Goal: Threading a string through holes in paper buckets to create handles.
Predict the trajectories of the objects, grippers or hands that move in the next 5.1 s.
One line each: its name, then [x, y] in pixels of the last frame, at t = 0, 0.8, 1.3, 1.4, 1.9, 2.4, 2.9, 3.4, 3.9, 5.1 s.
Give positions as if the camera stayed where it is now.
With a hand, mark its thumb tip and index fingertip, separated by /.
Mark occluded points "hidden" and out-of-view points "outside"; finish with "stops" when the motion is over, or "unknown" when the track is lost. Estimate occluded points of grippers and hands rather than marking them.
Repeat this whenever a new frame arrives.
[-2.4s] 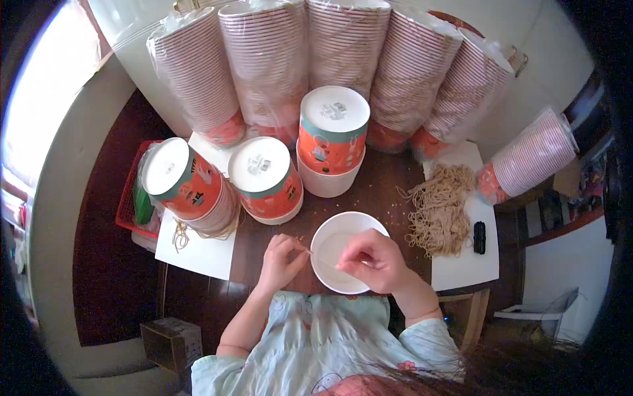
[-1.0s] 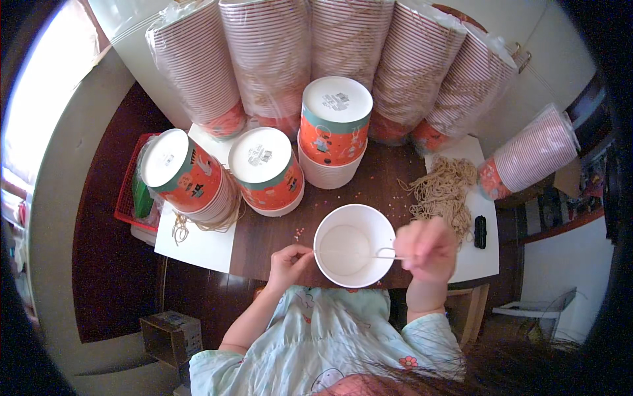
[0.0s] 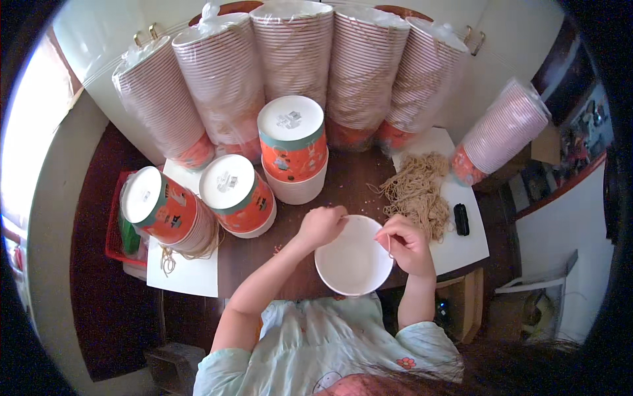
orange Halloween paper bucket: [353, 255] [342, 248] [337, 243] [335, 238] [338, 239] [338, 239] [339, 239] [337, 239] [340, 238] [336, 234]
piece of tan twine: [389, 245] [327, 271] [321, 267] [322, 267] [357, 262] [358, 263] [360, 263] [358, 262] [361, 260] [352, 216]
left hand: [346, 221]/[342, 216] [308, 266]/[298, 258] [304, 267]/[300, 263] [304, 267]/[302, 264] [307, 268]/[305, 264] [308, 267]/[306, 264] [308, 267]/[306, 265] [308, 267]/[306, 265] [310, 269]/[306, 268] [300, 262]/[299, 258]
right hand: [379, 237]/[379, 236] [325, 254]/[320, 251] [327, 255]/[315, 265] [329, 257]/[316, 266] [311, 265]/[310, 261] [312, 264]/[311, 263] [315, 259]/[316, 258] [316, 260]/[319, 260] [314, 262]/[317, 259] [315, 255]/[316, 251]

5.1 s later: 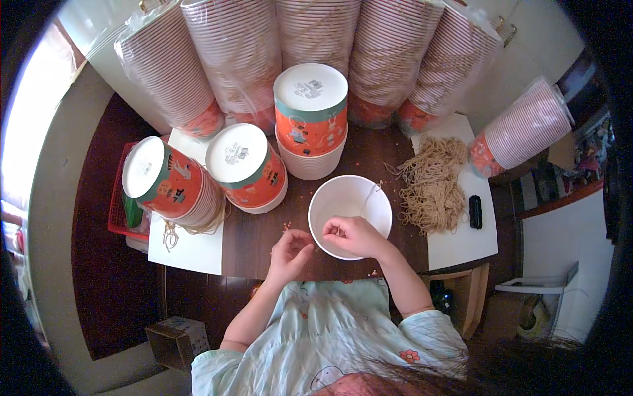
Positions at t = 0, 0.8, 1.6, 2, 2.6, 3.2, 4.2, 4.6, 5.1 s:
piece of tan twine: [368, 198] [334, 233] [329, 235] [324, 235] [361, 217] [367, 200] [369, 198] [369, 199] [364, 210]
left hand: [309, 244]/[309, 239] [283, 247]/[288, 252] [320, 240]/[320, 238] [317, 239]/[316, 239] [312, 236]/[311, 233] [311, 241]/[306, 233] [313, 243]/[311, 237] [315, 243]/[312, 239] [312, 242]/[314, 242]
right hand: [326, 237]/[327, 233] [339, 239]/[338, 230] [335, 239]/[334, 234] [330, 242]/[328, 235] [324, 267]/[326, 260] [322, 241]/[325, 238] [323, 240]/[327, 236] [323, 240]/[326, 236] [323, 249]/[325, 238]

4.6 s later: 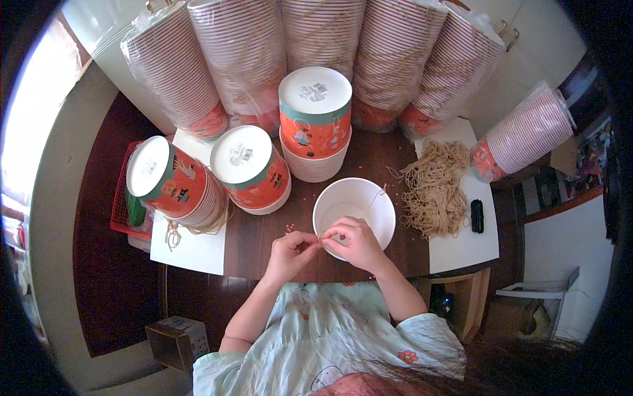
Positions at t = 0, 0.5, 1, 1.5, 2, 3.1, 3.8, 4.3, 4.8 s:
piece of tan twine: [372, 202] [366, 213] [365, 211] [368, 210] [368, 216] [370, 211] [351, 232] [353, 229] [358, 231]
left hand: [317, 245]/[315, 241] [315, 243]/[317, 244] [314, 247]/[319, 241] [299, 238]/[299, 238] [315, 249]/[314, 240] [321, 245]/[319, 238] [315, 248]/[312, 243] [309, 248]/[307, 245] [309, 248]/[308, 245]
right hand: [325, 242]/[328, 239] [325, 250]/[328, 240] [329, 238]/[331, 235] [327, 242]/[329, 238] [328, 240]/[328, 237] [328, 236]/[330, 234] [365, 223]/[370, 214] [365, 219]/[370, 212] [377, 221]/[383, 214]

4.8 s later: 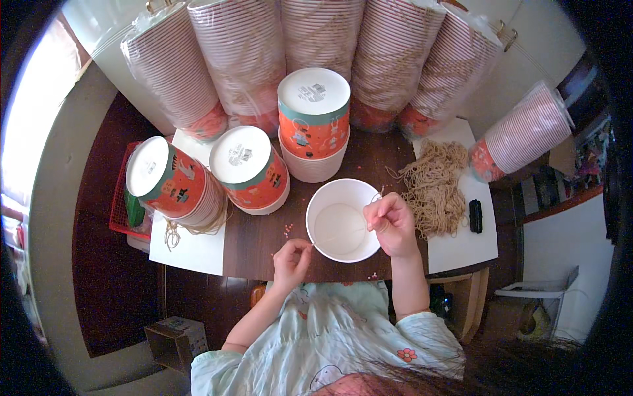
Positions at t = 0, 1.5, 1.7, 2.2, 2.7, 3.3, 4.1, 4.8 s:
orange Halloween paper bucket: [346, 220] [151, 161] [161, 168] [162, 177] stops
orange Halloween paper bucket: [248, 167] [248, 167] [248, 167] [248, 167] [250, 164] [249, 132] [321, 264] [343, 243]
piece of tan twine: [356, 231] [181, 227] [196, 229] hidden hidden hidden hidden hidden
left hand: [308, 248]/[307, 245] [145, 198]/[141, 196] [145, 209]/[133, 196] [165, 189]/[152, 180] [167, 196]/[153, 186] [251, 211]/[238, 200] [279, 233]/[282, 214] [307, 253]/[302, 232]
right hand: [375, 221]/[382, 214] [197, 237]/[193, 232] [207, 239]/[202, 235] [228, 222]/[221, 212] [253, 181]/[252, 172] [316, 161]/[328, 148] [352, 229]/[345, 230] [386, 173]/[389, 170]

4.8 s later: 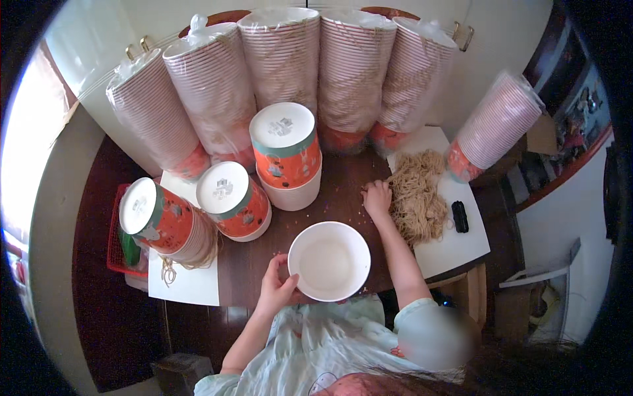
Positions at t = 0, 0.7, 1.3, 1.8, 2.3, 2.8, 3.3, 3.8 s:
piece of tan twine: [368, 186] [358, 214] [358, 226] [358, 222] [359, 219] [358, 220] [358, 219] [293, 261]
left hand: [295, 275]/[289, 257] [296, 267]/[302, 265] [305, 283]/[306, 283] [295, 264]/[296, 259] [294, 267]/[296, 260] [295, 267]/[297, 259] [295, 265]/[296, 260] [245, 259]/[248, 262]
right hand: [364, 191]/[367, 187] [328, 250]/[329, 245] [313, 283]/[314, 276] [310, 262]/[311, 259] [308, 260]/[310, 258] [307, 260]/[309, 258] [305, 260]/[308, 258] [314, 266]/[315, 261]

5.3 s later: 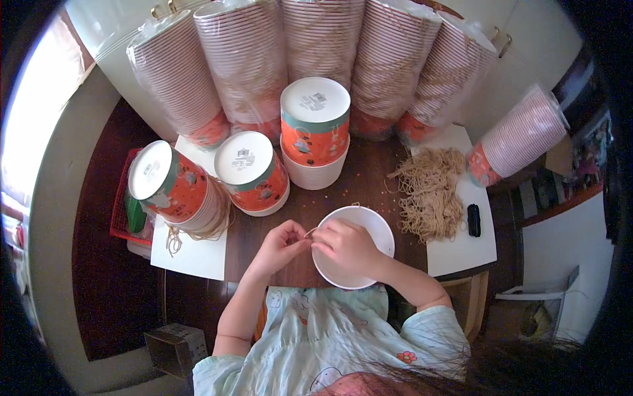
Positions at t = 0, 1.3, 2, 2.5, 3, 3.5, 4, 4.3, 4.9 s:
piece of tan twine: [313, 231] [312, 232] [313, 233] [319, 248] [315, 248] [313, 246] [315, 247] stops
left hand: [308, 240]/[304, 237] [306, 243]/[307, 238] [309, 243]/[309, 240] [308, 246]/[310, 246] [308, 247]/[312, 247] [304, 247]/[305, 247] [304, 250]/[304, 245] [313, 249]/[313, 247] [312, 245]/[314, 244]

